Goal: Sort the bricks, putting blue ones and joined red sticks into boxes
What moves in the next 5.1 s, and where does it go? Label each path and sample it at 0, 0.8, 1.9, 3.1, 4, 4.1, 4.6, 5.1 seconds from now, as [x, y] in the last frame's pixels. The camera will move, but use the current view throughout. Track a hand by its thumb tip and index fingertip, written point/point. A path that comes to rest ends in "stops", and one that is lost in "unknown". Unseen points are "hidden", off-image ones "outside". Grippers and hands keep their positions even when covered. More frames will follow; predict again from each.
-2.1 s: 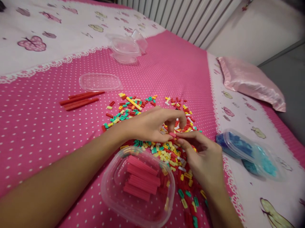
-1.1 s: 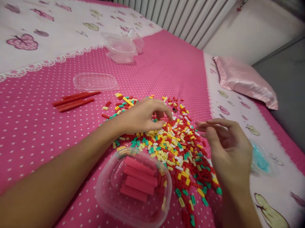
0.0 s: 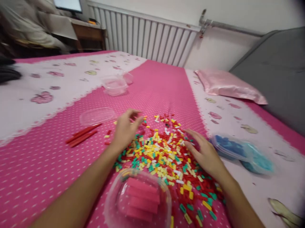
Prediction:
small pink brick: hidden [170, 152] [179, 143] [171, 162] hidden hidden hidden hidden
left hand: [147, 119]/[146, 116] [160, 150]/[158, 143] [139, 144]/[138, 138] [160, 159]/[160, 160] [166, 158]/[166, 156] [167, 158]/[168, 157] [166, 160]/[166, 150] [169, 162]/[168, 154]
right hand: [187, 140]/[185, 130] [172, 153]/[170, 149] [177, 145]/[178, 141] [168, 165]/[167, 163] [167, 155]/[168, 154] [167, 155]/[170, 156] [172, 150]/[173, 149] [166, 156]/[174, 144]

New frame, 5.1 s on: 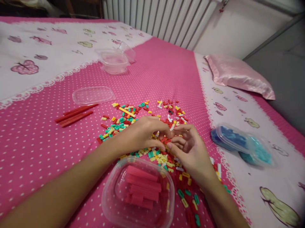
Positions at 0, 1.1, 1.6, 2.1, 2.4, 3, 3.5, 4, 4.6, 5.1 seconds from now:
left hand: [169, 149]/[169, 140] [170, 147]/[176, 146] [153, 125]/[159, 121] [154, 130]/[158, 129] [154, 125]/[157, 124] [156, 130]/[159, 130] [164, 139]/[166, 139] [163, 145]/[169, 142] [159, 136]/[162, 133] [70, 128]/[72, 120]
right hand: [167, 142]/[176, 131] [167, 143]/[179, 133] [166, 151]/[165, 150] [155, 153]/[144, 142] [159, 150]/[153, 149] [162, 147]/[159, 149] [169, 138]/[174, 136] [164, 143]/[168, 143] [167, 143]/[168, 140] [167, 145]/[166, 143]

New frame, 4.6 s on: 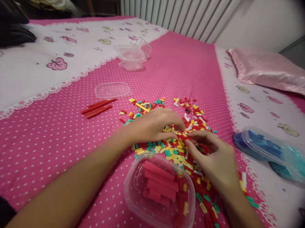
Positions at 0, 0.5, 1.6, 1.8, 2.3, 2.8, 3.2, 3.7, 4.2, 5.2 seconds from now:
long red brick stick: [102, 103] [103, 105] [191, 166] [195, 172] [212, 167] [209, 168] [206, 164] [211, 162] [203, 158] [171, 180]
left hand: [178, 133]/[181, 130] [93, 118]/[94, 111] [176, 182]/[174, 177] [161, 186]/[171, 170] [169, 176]/[164, 187] [157, 162]/[155, 164] [196, 182]/[189, 179] [184, 177]/[182, 176] [177, 184]/[174, 174] [108, 132]/[113, 125]
right hand: [186, 141]/[187, 138] [186, 143]/[184, 141] [193, 174]/[183, 177] [194, 172]/[191, 183] [212, 168]/[213, 176] [207, 168]/[206, 173] [207, 161]/[199, 169] [192, 167]/[185, 168] [188, 165]/[190, 174] [193, 164]/[186, 173]

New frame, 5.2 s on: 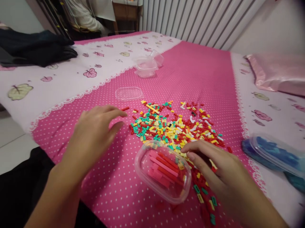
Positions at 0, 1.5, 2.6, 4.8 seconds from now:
red brick stick: [124, 110] hidden [171, 157] hidden
left hand: [124, 122]/[127, 118] [168, 153]/[160, 160] [167, 160]/[171, 161] [163, 156]/[163, 161]

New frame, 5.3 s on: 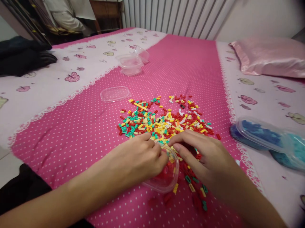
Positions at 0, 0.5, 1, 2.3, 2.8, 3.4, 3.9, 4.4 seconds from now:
clear plastic box with pink brick sticks: [161, 170] [155, 168] hidden [150, 163] [149, 159] [146, 158] [128, 149] [128, 149]
left hand: [156, 158]/[156, 160] [151, 154]/[150, 158] unknown
right hand: [175, 144]/[169, 150] [177, 141]/[171, 146] [178, 140]/[173, 146] [177, 140]/[174, 145] [182, 139]/[179, 142] [178, 168]/[169, 172] [183, 141]/[177, 143] [183, 139]/[176, 141]

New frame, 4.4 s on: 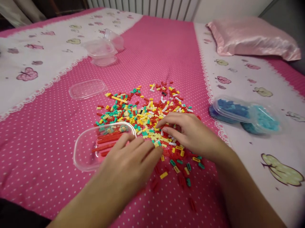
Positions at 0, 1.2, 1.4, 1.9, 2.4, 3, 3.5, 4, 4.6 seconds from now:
small red brick piece: hidden hidden hidden hidden [142, 133] [136, 138] [119, 133] [114, 141] [115, 142]
left hand: [157, 156]/[158, 156] [124, 109]/[128, 101] [126, 112]/[132, 105] [106, 149]/[112, 145] [132, 143]/[142, 137] [135, 136]/[135, 138] [117, 137]/[127, 132] [113, 151]/[120, 147] [115, 149]/[122, 150]
right hand: [163, 128]/[157, 132] [151, 127]/[147, 127] [152, 129]/[149, 129] [151, 127]/[149, 123] [144, 133]/[154, 130] [141, 136]/[144, 135] [154, 121]/[154, 125] [152, 130]/[148, 124] [150, 128]/[147, 128]

